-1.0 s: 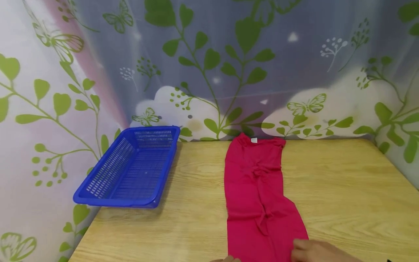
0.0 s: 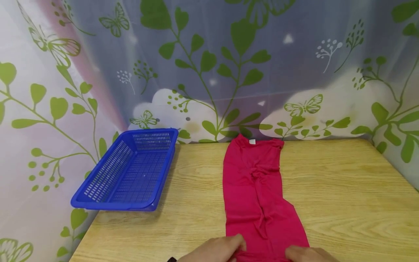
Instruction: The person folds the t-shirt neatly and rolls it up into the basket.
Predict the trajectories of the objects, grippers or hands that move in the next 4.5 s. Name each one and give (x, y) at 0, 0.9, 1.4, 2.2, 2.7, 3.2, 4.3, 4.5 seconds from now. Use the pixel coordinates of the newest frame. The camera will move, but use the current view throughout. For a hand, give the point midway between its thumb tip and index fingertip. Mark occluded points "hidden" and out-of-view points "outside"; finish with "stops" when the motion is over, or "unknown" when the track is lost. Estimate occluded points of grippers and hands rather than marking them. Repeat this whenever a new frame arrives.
pink t-shirt: (259, 202) (258, 200) (256, 196) (255, 192) (257, 187) (259, 192) (255, 195) (255, 195)
left hand: (242, 252) (256, 256) (252, 238) (249, 210) (261, 229) (255, 214) (246, 213) (249, 209)

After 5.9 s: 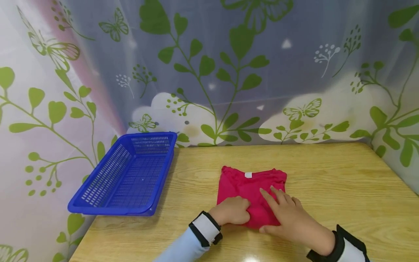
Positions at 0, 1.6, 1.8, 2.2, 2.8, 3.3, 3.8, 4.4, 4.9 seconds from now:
pink t-shirt: (255, 198) (259, 216) (258, 216) (259, 217) (256, 218) (256, 217) (256, 216) (255, 216) (229, 194)
left hand: (244, 212) (253, 207) (249, 213) (251, 214) (246, 216) (246, 201) (232, 199) (223, 205) (199, 178)

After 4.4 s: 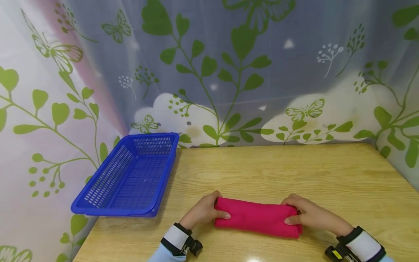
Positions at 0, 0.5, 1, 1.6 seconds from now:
pink t-shirt: (258, 217) (231, 194) (164, 176) (116, 182)
left hand: (225, 206) (202, 179) (134, 164) (86, 174)
right hand: (278, 211) (255, 193) (200, 171) (156, 177)

